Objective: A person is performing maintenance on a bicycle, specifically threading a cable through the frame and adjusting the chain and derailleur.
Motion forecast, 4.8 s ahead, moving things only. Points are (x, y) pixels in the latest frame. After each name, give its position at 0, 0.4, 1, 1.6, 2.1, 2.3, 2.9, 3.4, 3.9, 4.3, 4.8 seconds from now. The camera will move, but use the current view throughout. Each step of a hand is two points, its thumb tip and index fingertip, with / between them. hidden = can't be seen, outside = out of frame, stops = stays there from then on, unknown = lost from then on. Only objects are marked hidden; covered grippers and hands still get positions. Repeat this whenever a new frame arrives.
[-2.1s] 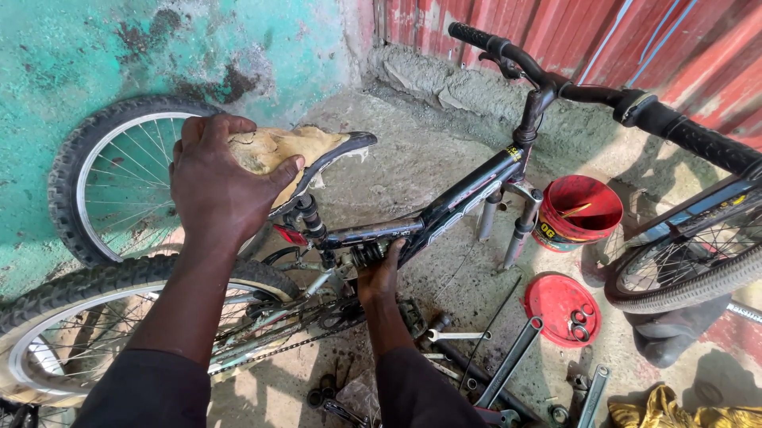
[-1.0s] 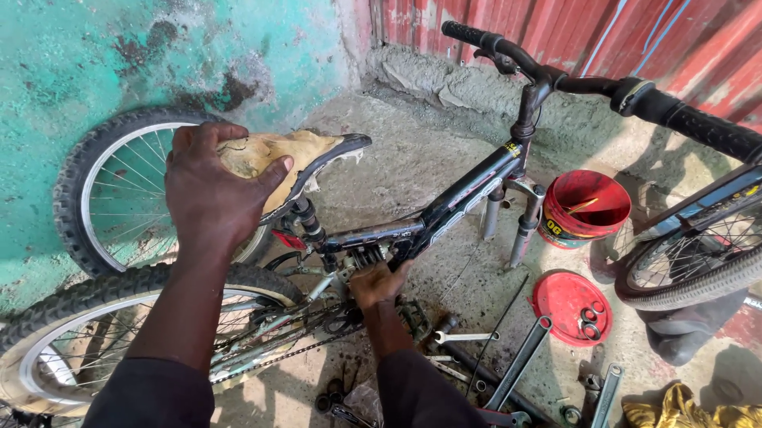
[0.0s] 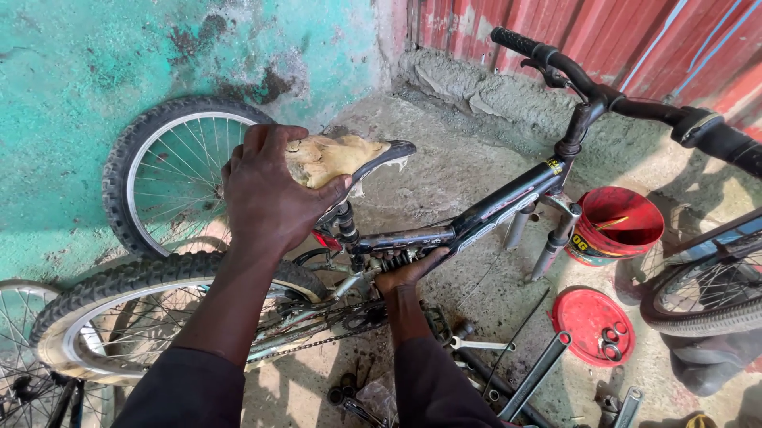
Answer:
thin silver inner cable: hidden hidden hidden hidden hidden (593, 147) (513, 241) (475, 293) (588, 226) (492, 284) (484, 267)
left hand: (345, 181)/(301, 136) (341, 186)/(302, 141) (285, 153)/(261, 143) (314, 172)/(275, 155) (334, 170)/(302, 148) (334, 169)/(304, 146) (329, 156)/(298, 141) (326, 165)/(298, 152) (295, 164)/(295, 149) (364, 184)/(352, 166) (453, 272)/(459, 283)
right hand: (453, 239)/(413, 236) (447, 245)/(418, 243) (431, 249)/(403, 246) (523, 247)/(516, 248) (590, 140)/(566, 137) (592, 133)/(601, 112) (483, 289)/(460, 288) (424, 310)/(417, 307) (631, 202)/(621, 199) (477, 287)/(466, 279) unknown

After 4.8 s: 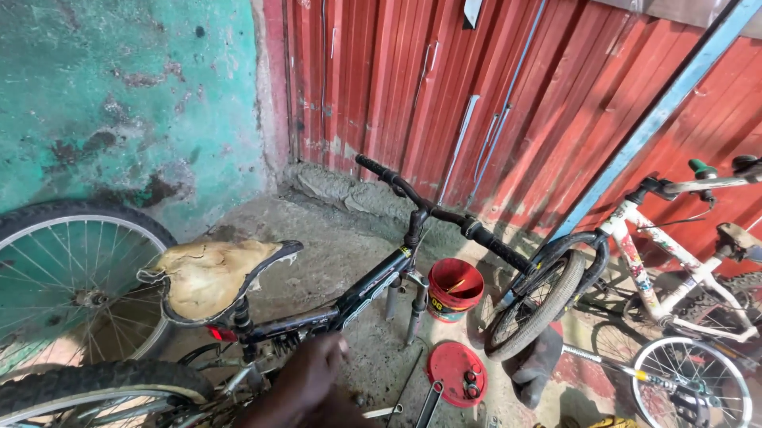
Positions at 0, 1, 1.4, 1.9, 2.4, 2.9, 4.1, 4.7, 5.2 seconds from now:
thin silver inner cable: (363, 342) (340, 334) (318, 346) (321, 355) (321, 334) (329, 333) (330, 351) (320, 340) (315, 355)
left hand: (337, 353)/(344, 362) (240, 411)/outside (204, 408)/outside outside outside (202, 422)/(201, 418) outside outside outside

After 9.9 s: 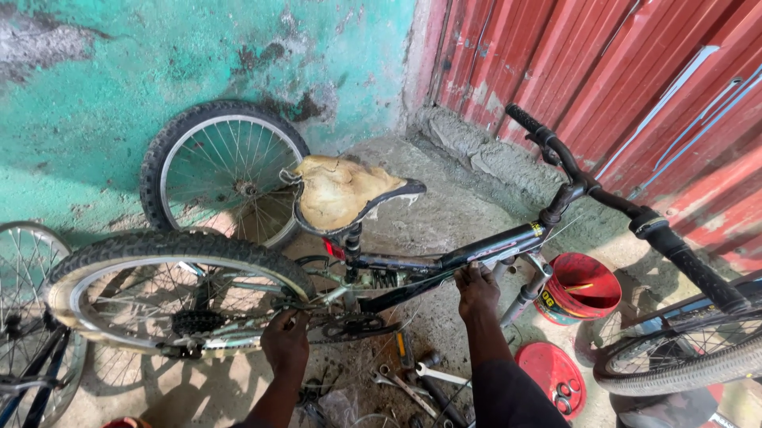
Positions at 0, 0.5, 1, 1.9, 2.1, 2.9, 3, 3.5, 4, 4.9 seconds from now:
thin silver inner cable: (405, 287) (404, 281) (405, 280) (405, 280) (406, 280) (426, 300) (428, 303) (436, 333) (431, 276) (474, 393)
left hand: (304, 315)/(303, 314) (306, 316)/(302, 315) (306, 316)/(302, 314) (307, 315)/(304, 314) (308, 315)/(303, 314) (343, 329)/(346, 323) (355, 331)/(358, 324) (355, 369)/(354, 369) (337, 290)/(350, 308) outside
right hand: (478, 263)/(473, 264) (477, 264)/(473, 263) (477, 263)/(474, 264) (478, 263)/(474, 264) (479, 262)/(475, 263) (434, 293)/(431, 305) (421, 301)/(420, 304) (452, 315)/(448, 329) (444, 284)/(425, 294) (440, 390)/(441, 399)

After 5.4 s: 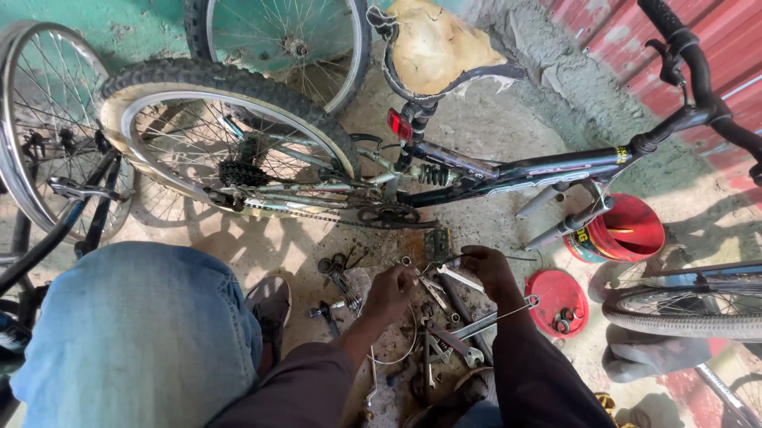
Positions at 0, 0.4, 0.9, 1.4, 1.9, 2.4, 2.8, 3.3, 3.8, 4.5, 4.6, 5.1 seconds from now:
thin silver inner cable: (512, 311) (521, 310) (582, 224) stops
black cable housing: (458, 257) (443, 283) (422, 250) (457, 192) (531, 212) (503, 207) (512, 210) (574, 201) (553, 207) (596, 179) (578, 187) (570, 173)
left hand: (415, 283)/(414, 274) (431, 283)/(441, 281) (379, 214)/(390, 216) (449, 171)/(449, 158) (390, 243)/(392, 241) (367, 222)/(371, 218) (383, 219)/(389, 215) (434, 217)/(436, 209) (431, 200)/(449, 202) (490, 253)/(488, 245) (467, 268)/(463, 273) (429, 217)/(428, 217)
right hand: (462, 261)/(462, 252) (444, 277)/(440, 272) (663, 258)/(661, 246) (442, 205)/(433, 211) (552, 205)/(536, 196) (540, 208)/(531, 200) (534, 212)/(526, 205) (558, 206)/(551, 197) (518, 213)/(504, 212) (592, 168)/(559, 167) (599, 186)/(563, 175) (547, 187)/(542, 185)

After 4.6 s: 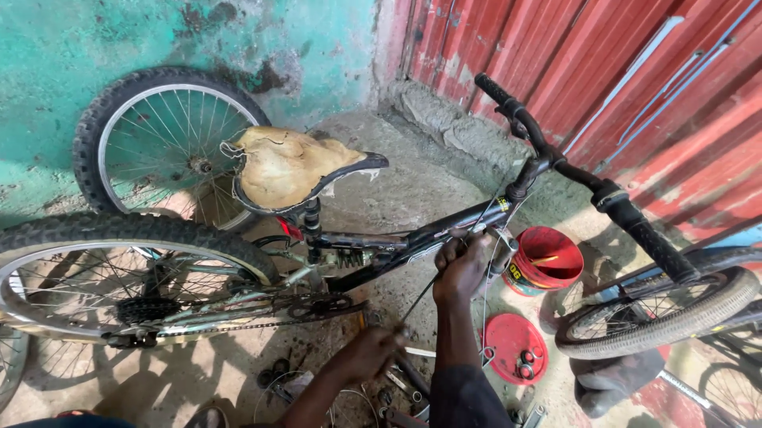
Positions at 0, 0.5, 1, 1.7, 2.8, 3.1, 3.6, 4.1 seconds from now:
black cable housing: (452, 259) (458, 241) (453, 242) (460, 244) (464, 243) (464, 242) (461, 245) (456, 251)
left hand: (401, 346)/(402, 351) (358, 300)/(359, 298) (364, 294)/(362, 288) (352, 273)/(358, 265) (348, 271)/(345, 260) (350, 271)/(347, 260) (342, 268)/(345, 264) (343, 268)/(350, 263)
right hand: (491, 240)/(458, 237) (460, 244)/(455, 242) (462, 240)/(462, 239) (454, 243)/(464, 245) stops

